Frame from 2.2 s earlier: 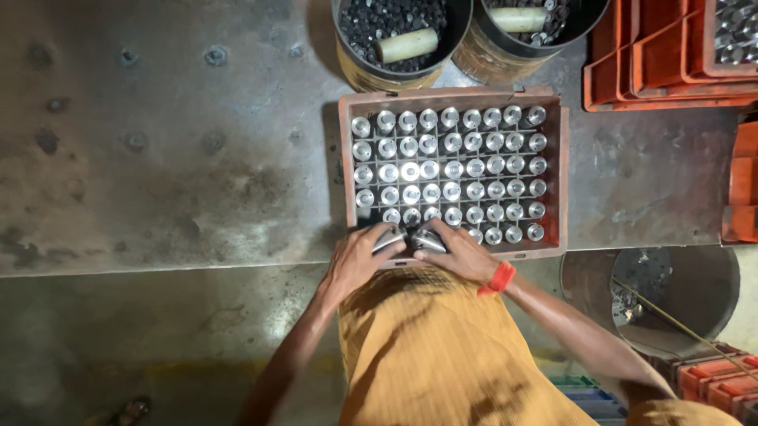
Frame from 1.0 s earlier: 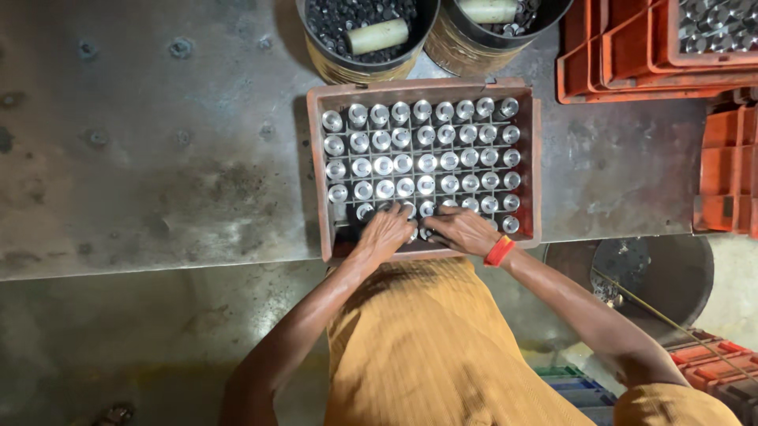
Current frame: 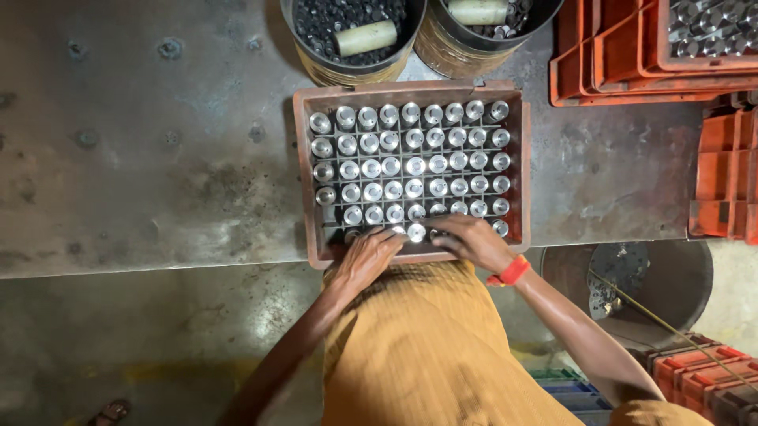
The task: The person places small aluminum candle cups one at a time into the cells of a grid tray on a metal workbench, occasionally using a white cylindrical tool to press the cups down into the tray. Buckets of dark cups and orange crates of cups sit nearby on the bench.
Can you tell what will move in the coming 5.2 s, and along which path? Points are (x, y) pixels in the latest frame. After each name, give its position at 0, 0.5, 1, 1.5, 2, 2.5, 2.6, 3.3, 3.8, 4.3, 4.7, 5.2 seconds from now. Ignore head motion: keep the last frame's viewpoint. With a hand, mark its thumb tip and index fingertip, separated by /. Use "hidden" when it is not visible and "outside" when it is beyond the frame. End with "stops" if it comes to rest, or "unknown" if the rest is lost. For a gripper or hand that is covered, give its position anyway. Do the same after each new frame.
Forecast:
shiny metal cylinder: hidden (457, 236) (490, 223) hidden hidden hidden hidden hidden hidden hidden hidden hidden
shiny metal cylinder: (500, 227) hidden hidden hidden hidden hidden hidden (523, 233) hidden hidden hidden hidden
left hand: (396, 246)/(402, 236) (428, 238)/(436, 231) (445, 234)/(438, 216) (445, 244)/(455, 234) (477, 235)/(472, 233) (454, 206)/(453, 218) (462, 224)/(452, 218) (480, 248)/(473, 225) (469, 235)/(475, 224) (347, 227)/(336, 212) (357, 218)/(336, 198) (347, 219)/(335, 208)
right hand: (434, 244)/(427, 224) (455, 244)/(454, 223) (483, 223)/(474, 218) (493, 241)/(487, 227) (508, 236)/(501, 221) (503, 241)/(499, 228) (512, 244)/(493, 224) (515, 236)/(509, 232) (506, 235)/(503, 221) (362, 226)/(361, 213) (355, 226)/(362, 214) (382, 217)/(383, 203)

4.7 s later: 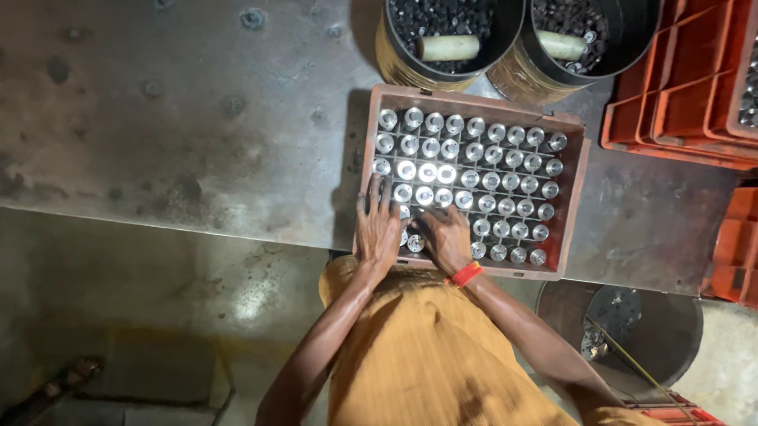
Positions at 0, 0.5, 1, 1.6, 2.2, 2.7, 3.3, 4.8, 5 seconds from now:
shiny metal cylinder: hidden (403, 192) (403, 192) (419, 199) (403, 197) hidden hidden hidden hidden
shiny metal cylinder: hidden (381, 167) (381, 167) (381, 167) (381, 167) (386, 173) (393, 180) hidden hidden
shiny metal cylinder: hidden (405, 171) (405, 171) (405, 171) (405, 171) (424, 174) (450, 178) hidden hidden
left hand: (412, 217)/(394, 194) (406, 216)/(391, 203) (384, 224)/(385, 205) (392, 205)/(383, 191) (378, 218)/(386, 195) (384, 170)/(375, 153) (383, 163)/(370, 161) (388, 141)/(380, 123) (399, 143)/(385, 127)
right hand: (411, 224)/(418, 214) (446, 221)/(445, 207) (419, 224)/(416, 208) (425, 197)/(428, 184) (412, 218)/(408, 196) (395, 175)/(407, 167) (463, 157)/(461, 144) (395, 148)/(410, 127) (401, 153)/(414, 138)

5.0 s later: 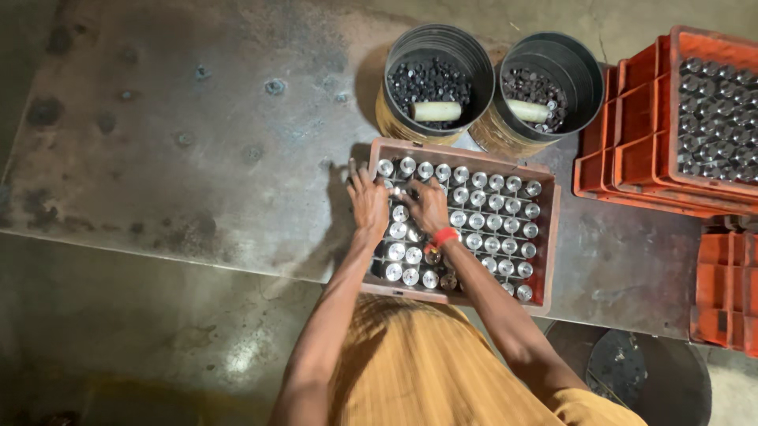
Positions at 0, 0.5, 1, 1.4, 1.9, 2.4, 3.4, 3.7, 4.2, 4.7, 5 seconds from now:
shiny metal cylinder: (400, 192) (420, 195) hidden hidden hidden hidden hidden hidden hidden hidden hidden
shiny metal cylinder: hidden hidden hidden hidden hidden hidden hidden (446, 186) (491, 196) (449, 189) (449, 189)
left hand: (391, 183)/(379, 169) (394, 194)/(382, 173) (386, 165)/(383, 147) (402, 157)/(388, 140) (393, 180)/(392, 154) (429, 163)/(422, 141) (430, 186)/(436, 165) (434, 191)/(421, 174) (410, 167)/(415, 167) (425, 208)/(425, 196) (434, 211)/(421, 203)
right hand: (392, 189)/(403, 177) (405, 188)/(419, 180) (404, 158)/(416, 144) (400, 158)/(408, 148) (407, 179)/(422, 155) (435, 158)/(445, 149) (453, 183)/(464, 162) (444, 184)/(452, 174) (497, 175)/(491, 175) (450, 207)/(455, 196) (438, 212)/(447, 204)

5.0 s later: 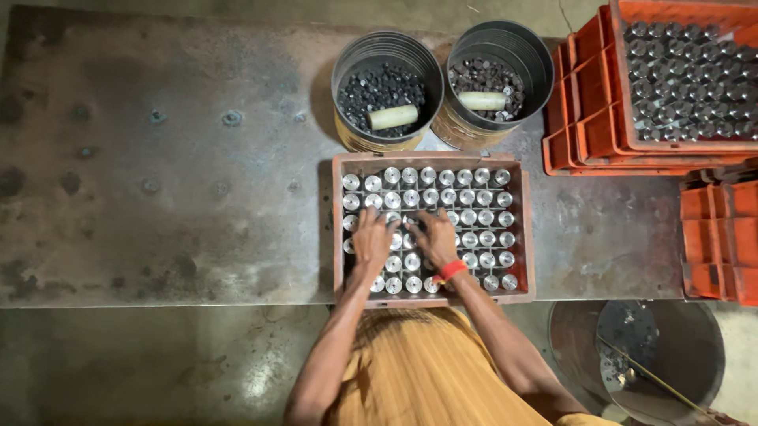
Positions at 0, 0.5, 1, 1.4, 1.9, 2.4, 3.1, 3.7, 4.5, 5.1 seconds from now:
shiny metal cylinder: hidden hidden (394, 240) (387, 253) (394, 241) hidden hidden hidden hidden hidden
shiny metal cylinder: hidden hidden (410, 243) (443, 247) (412, 238) hidden hidden hidden hidden hidden
shiny metal cylinder: hidden hidden hidden hidden hidden (447, 266) (433, 260) hidden hidden hidden
shiny metal cylinder: hidden hidden hidden hidden hidden hidden hidden hidden (512, 260) (547, 274)
left hand: (402, 221)/(389, 214) (393, 242)/(386, 216) (397, 245)/(387, 232) (367, 233)/(385, 230) (395, 267)/(399, 252) (428, 271)/(415, 256) (423, 279)/(427, 265) (467, 259)/(456, 246) (488, 268)/(479, 254) (482, 245)/(479, 241)
right hand: (404, 222)/(413, 212) (410, 237)/(428, 216) (403, 242)/(408, 234) (478, 229)/(442, 230) (426, 262)/(426, 252) (444, 270)/(449, 259) (459, 273)/(462, 262) (528, 254)/(525, 250) (513, 269)/(523, 253) (555, 260)/(546, 251)

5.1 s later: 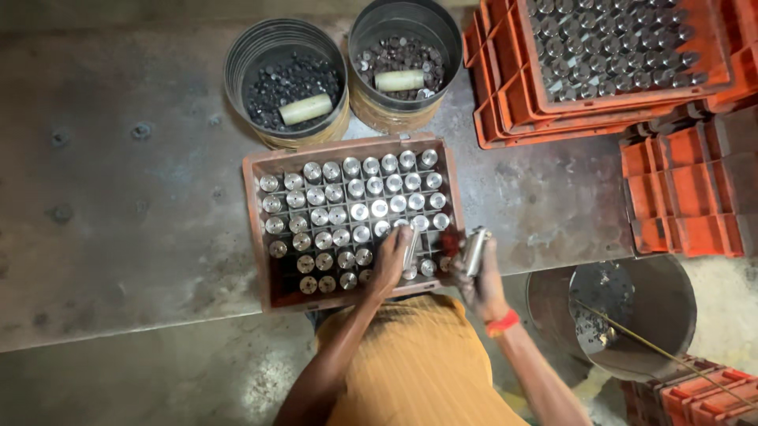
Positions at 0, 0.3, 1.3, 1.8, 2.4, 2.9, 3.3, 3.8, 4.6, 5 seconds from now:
shiny metal cylinder: hidden (381, 231) (350, 246) (357, 233) hidden hidden hidden hidden hidden hidden
shiny metal cylinder: hidden (401, 227) (409, 231) (372, 231) (372, 231) hidden hidden hidden hidden hidden
shiny metal cylinder: hidden hidden (370, 209) (370, 209) (408, 203) (365, 207) hidden hidden hidden hidden
shiny metal cylinder: hidden hidden hidden hidden hidden (363, 184) (364, 192) (378, 196) hidden hidden
shiny metal cylinder: hidden hidden hidden hidden hidden hidden hidden (342, 165) (342, 162) (335, 179)
shiny metal cylinder: hidden hidden hidden hidden hidden hidden hidden (358, 166) (360, 163) (393, 172)
left hand: (407, 231)/(409, 226) (414, 261)/(430, 237) (335, 225)/(354, 224) (358, 226)/(352, 214) (335, 200)/(333, 199) (348, 211)/(351, 199) (359, 184)/(344, 174) (351, 194)/(338, 178) (354, 155)/(337, 154) (334, 154)/(321, 152)
right hand: (477, 238)/(472, 229) (442, 264)/(447, 240) (400, 229)/(400, 220) (375, 225)/(378, 214) (406, 190)/(406, 184) (375, 212)/(372, 197) (347, 187)/(356, 173) (362, 190)/(375, 175) (339, 156)/(349, 142) (376, 156)/(380, 148)

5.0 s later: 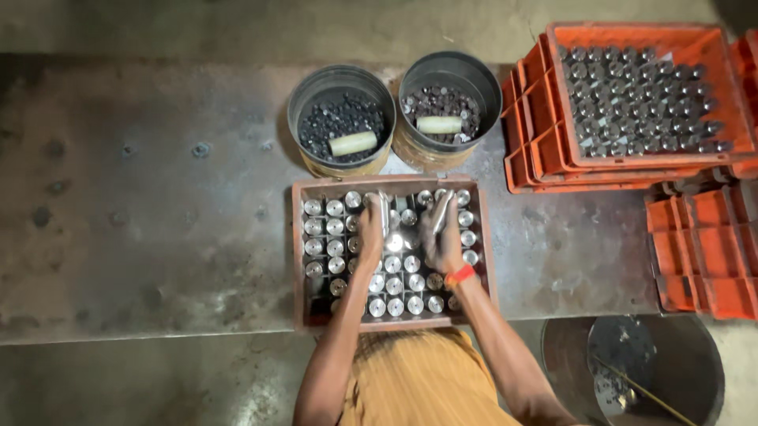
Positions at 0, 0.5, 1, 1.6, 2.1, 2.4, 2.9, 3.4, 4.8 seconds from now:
shiny metal cylinder: (383, 214) (391, 200) hidden hidden hidden hidden hidden hidden hidden
shiny metal cylinder: (441, 213) (410, 200) hidden hidden hidden hidden hidden hidden hidden
shiny metal cylinder: hidden (444, 196) (435, 200) (429, 204) (450, 196) stops
shiny metal cylinder: hidden hidden hidden hidden (434, 217) (434, 220) (442, 218) (450, 217) (450, 217)
shiny metal cylinder: hidden hidden hidden hidden (452, 220) (475, 218) stops
left hand: (385, 192)/(371, 188) (407, 210)/(408, 198) (444, 197)/(429, 194) (443, 206)/(432, 180) (444, 216)/(427, 207) (437, 205)/(426, 200) (432, 230)/(439, 216) (442, 238)/(431, 225) (445, 257)/(434, 249)
right hand: (428, 198)/(430, 190) (437, 205)/(437, 194) (441, 195)/(444, 181) (455, 205)/(467, 188) (443, 216)/(451, 204) (488, 203)/(489, 197) (461, 238)/(461, 218) (446, 243)/(452, 233) (481, 258)/(483, 249)

